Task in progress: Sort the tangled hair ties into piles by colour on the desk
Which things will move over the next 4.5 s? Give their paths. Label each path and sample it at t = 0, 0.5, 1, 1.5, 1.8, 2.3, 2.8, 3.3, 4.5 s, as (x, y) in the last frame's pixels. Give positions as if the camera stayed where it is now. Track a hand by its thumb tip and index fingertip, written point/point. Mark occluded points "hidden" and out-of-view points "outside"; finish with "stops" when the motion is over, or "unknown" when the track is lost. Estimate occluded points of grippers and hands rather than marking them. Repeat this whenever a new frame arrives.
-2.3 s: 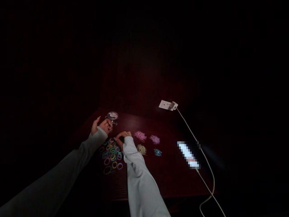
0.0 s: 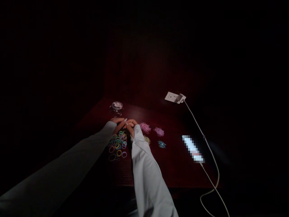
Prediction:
small blue hair tie: (126, 123) (127, 120) (126, 122) (126, 121) (126, 121) (126, 122) (157, 131) (162, 142) hidden
left hand: (128, 120)/(123, 128) (128, 120)/(122, 128) (127, 119)/(123, 128) (125, 121)/(120, 128) (121, 118)/(119, 126) (123, 120)/(120, 128) (122, 117)/(119, 127) (117, 113)/(117, 122) (115, 109)/(113, 118)
right hand: (125, 121)/(126, 123) (127, 119)/(126, 125) (125, 120)/(123, 127) (126, 121)/(126, 127) (130, 119)/(129, 126) (126, 122)/(126, 126) (157, 131)/(155, 133) (165, 138)/(163, 144) (114, 130)/(114, 127)

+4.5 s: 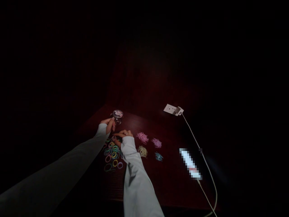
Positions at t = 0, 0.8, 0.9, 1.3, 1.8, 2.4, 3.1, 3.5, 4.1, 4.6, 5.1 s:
small blue hair tie: hidden (122, 129) (123, 129) (126, 128) (124, 128) (128, 128) (144, 130) (163, 152) (163, 153) hidden hidden
left hand: (115, 117)/(113, 126) (120, 120)/(116, 127) (123, 123)/(119, 128) (126, 128)/(122, 135) (125, 127)/(121, 134) (122, 125)/(117, 132) stops
right hand: (112, 138)/(112, 135) (121, 127)/(119, 130) (123, 126)/(121, 130) (125, 126)/(125, 126) (125, 126)/(123, 133) (133, 125)/(131, 131) (146, 128)/(142, 131) (165, 149)/(161, 151) (165, 151)/(162, 155) (159, 158)/(161, 158) (159, 161)/(160, 160)

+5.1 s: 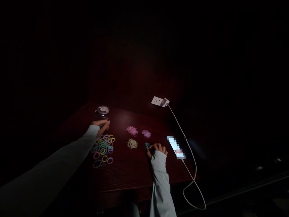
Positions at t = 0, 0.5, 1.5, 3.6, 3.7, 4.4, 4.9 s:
small blue hair tie: hidden hidden hidden hidden (106, 133) (112, 125) (114, 125)
left hand: (109, 122)/(105, 130) (109, 122)/(105, 129) (95, 111)/(94, 118) (97, 111)/(96, 118) (102, 114)/(101, 120) (114, 123)/(108, 129) (114, 123)/(110, 129)
right hand: (149, 149)/(150, 149) (149, 149)/(150, 148) (139, 143)/(138, 142) (104, 134)/(105, 135) (106, 132)/(107, 133) (112, 128)/(111, 128) (113, 126)/(112, 132)

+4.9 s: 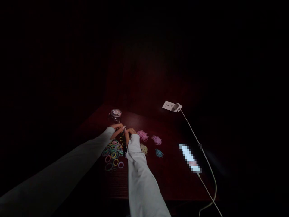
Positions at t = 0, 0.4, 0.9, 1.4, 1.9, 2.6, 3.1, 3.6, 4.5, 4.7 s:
small blue hair tie: (125, 128) (125, 127) (132, 129) (139, 126) (162, 151) hidden hidden hidden hidden hidden
left hand: (126, 127)/(121, 132) (123, 125)/(117, 129) (130, 135)/(127, 138) (133, 148)/(127, 149) (123, 144)/(116, 143) (112, 117)/(111, 126) (114, 118)/(113, 129) unknown
right hand: (125, 130)/(124, 136) (126, 128)/(124, 136) (134, 125)/(132, 133) (142, 123)/(137, 131) (165, 148)/(163, 153) (147, 145)/(145, 142) (117, 136)/(115, 133) (114, 150)/(113, 141) (108, 149)/(108, 146) (105, 152)/(106, 148)

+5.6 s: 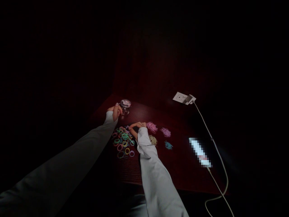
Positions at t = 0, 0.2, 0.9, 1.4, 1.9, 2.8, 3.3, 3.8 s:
right hand: (127, 127)/(128, 129) (124, 130)/(124, 132) (129, 130)/(128, 130) (129, 127)/(129, 126) (122, 137)/(121, 133) (120, 143)/(117, 139) (121, 137)/(120, 137) (130, 125)/(131, 126)

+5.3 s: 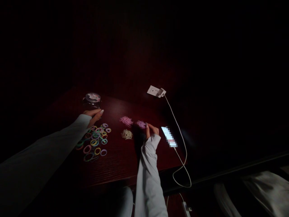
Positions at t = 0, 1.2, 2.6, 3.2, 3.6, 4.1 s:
left hand: (102, 111)/(100, 117) (106, 113)/(100, 120) (108, 115)/(98, 126) (102, 110)/(97, 124) (100, 107)/(97, 123) (93, 102)/(95, 119)
right hand: (146, 125)/(143, 123) (106, 119)/(107, 122) (102, 122)/(104, 125) (147, 127)/(145, 128) (147, 132)/(145, 130) (101, 125)/(98, 124)

